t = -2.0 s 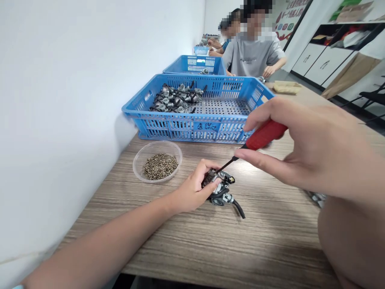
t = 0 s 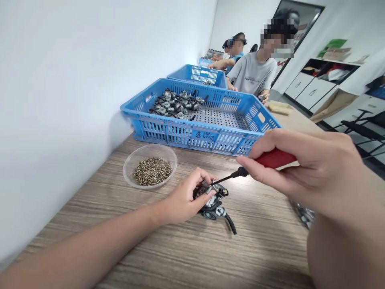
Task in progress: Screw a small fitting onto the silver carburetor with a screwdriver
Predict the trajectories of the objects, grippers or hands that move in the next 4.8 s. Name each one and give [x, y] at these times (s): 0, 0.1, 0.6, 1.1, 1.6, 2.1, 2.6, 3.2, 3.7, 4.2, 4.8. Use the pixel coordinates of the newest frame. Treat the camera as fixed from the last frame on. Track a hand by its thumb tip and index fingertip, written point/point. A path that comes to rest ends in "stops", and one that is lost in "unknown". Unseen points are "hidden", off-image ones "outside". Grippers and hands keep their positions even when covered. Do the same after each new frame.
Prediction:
red-handled screwdriver: [259, 165] [254, 163] [253, 165] [252, 173] [248, 169] [252, 170] [256, 166] stops
left hand: [213, 193]/[210, 187] [214, 193]/[209, 187] [213, 193]/[208, 186] [212, 194]/[207, 186] [212, 194]/[207, 187] [213, 194]/[208, 187] [213, 194]/[210, 186] [215, 195]/[212, 183] [214, 194]/[216, 178] stops
right hand: [243, 163]/[253, 164] [241, 170]/[251, 162] [252, 180]/[247, 162] [254, 179]/[252, 169] [250, 177]/[243, 160] [251, 175]/[246, 171] [245, 163]/[251, 162] [239, 165]/[252, 158] [246, 165]/[248, 161] [246, 175]/[248, 162] [250, 176]/[245, 162]

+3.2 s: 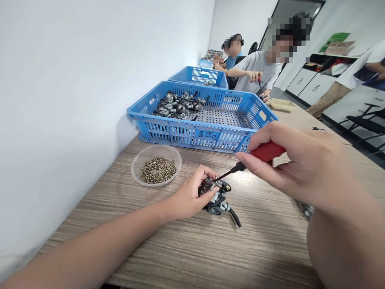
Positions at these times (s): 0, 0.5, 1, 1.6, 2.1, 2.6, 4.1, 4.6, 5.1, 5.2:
red-handled screwdriver: [253, 158] [253, 158] [254, 159] [254, 159] [255, 160] [243, 157] [273, 142] [262, 145] [260, 147] [259, 147]
right hand: [241, 160]/[252, 153] [246, 160]/[249, 156] [247, 169]/[249, 157] [251, 170]/[246, 157] [246, 153]/[253, 158] [239, 160]/[237, 150] [264, 150]/[264, 135] [254, 153]/[256, 142] [254, 153]/[253, 144] [252, 154]/[251, 145]

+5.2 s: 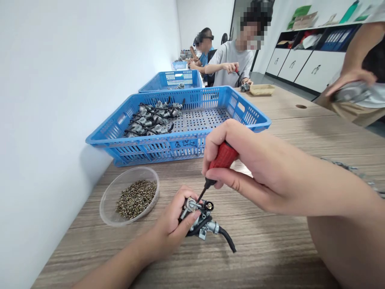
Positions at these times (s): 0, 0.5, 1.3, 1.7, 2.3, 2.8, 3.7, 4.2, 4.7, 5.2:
red-handled screwdriver: [218, 167] [217, 181] [206, 179] [213, 186] [215, 182] [215, 188] [218, 194] [212, 191] [219, 195] [206, 187]
left hand: [198, 209]/[200, 202] [197, 208]/[200, 202] [198, 208]/[198, 201] [198, 208]/[199, 201] [198, 208]/[201, 200] [199, 207]/[201, 200] [206, 204]/[204, 201] [203, 203]/[201, 200] stops
right hand: [212, 177]/[207, 167] [192, 189]/[209, 183] [195, 183]/[199, 175] [219, 190]/[201, 190] [212, 191]/[200, 185] [221, 191]/[211, 202] [227, 208]/[203, 202] [229, 197]/[210, 203] [235, 199]/[215, 209] [216, 185]/[204, 195]

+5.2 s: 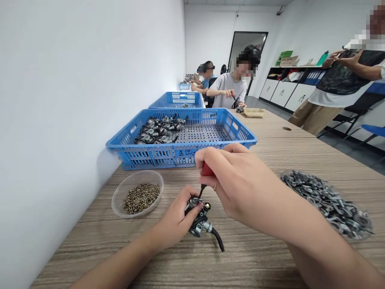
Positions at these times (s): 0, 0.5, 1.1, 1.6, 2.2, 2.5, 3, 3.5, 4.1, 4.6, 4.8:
red-handled screwdriver: [205, 175] [210, 178] [209, 171] [207, 175] [211, 176] [209, 177] [212, 179] [207, 178] [210, 189] [206, 176] [205, 186]
right hand: [211, 174]/[204, 179] [211, 181]/[196, 175] [203, 176]/[205, 162] [207, 178]/[204, 170] [214, 180]/[208, 171] [206, 181]/[208, 171] [213, 190]/[206, 176] [206, 182]/[205, 175] [218, 187]/[208, 196] [205, 173]/[201, 172] [207, 193]/[197, 186]

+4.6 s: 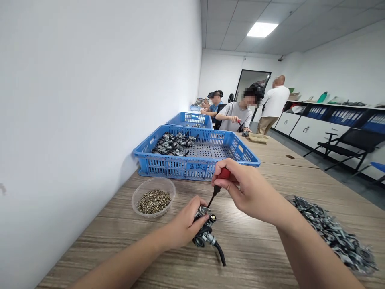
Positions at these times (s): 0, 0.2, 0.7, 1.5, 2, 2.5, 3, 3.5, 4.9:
red-handled screwdriver: [220, 182] [220, 189] [218, 182] [218, 183] [219, 182] [222, 184] [215, 187] [216, 187] [211, 191]
left hand: [208, 217]/[207, 212] [208, 216]/[208, 211] [206, 216]/[206, 211] [207, 215]/[206, 211] [206, 216]/[203, 211] [210, 215]/[203, 212] [204, 206]/[199, 213] [203, 207]/[199, 211] [198, 209]/[199, 211]
right hand: [219, 180]/[217, 179] [221, 194]/[214, 188] [217, 182]/[214, 180] [220, 184]/[217, 179] [219, 183]/[216, 178] [225, 188]/[218, 181] [215, 192]/[210, 181] [214, 190]/[210, 179] [213, 195]/[207, 186]

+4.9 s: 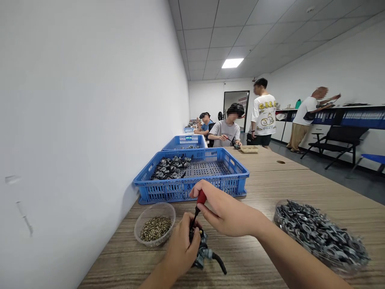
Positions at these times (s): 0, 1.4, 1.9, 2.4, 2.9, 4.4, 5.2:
red-handled screwdriver: [199, 205] [205, 203] [209, 202] [208, 204] [205, 206] [208, 201] [198, 202]
silver carburetor with black hose: [200, 246] [200, 246] [204, 247] [206, 249] [207, 248] [206, 245] [204, 238]
left hand: [196, 226]/[197, 229] [198, 226]/[199, 229] [202, 224]/[200, 230] [207, 231]/[203, 227] [209, 239]/[204, 229] [209, 230]/[200, 228] [203, 224]/[196, 224]
right hand: [201, 208]/[195, 201] [205, 202]/[204, 200] [203, 196]/[208, 199] [206, 202]/[205, 200] [203, 206]/[199, 202] [211, 202]/[208, 201] [203, 202]/[196, 202]

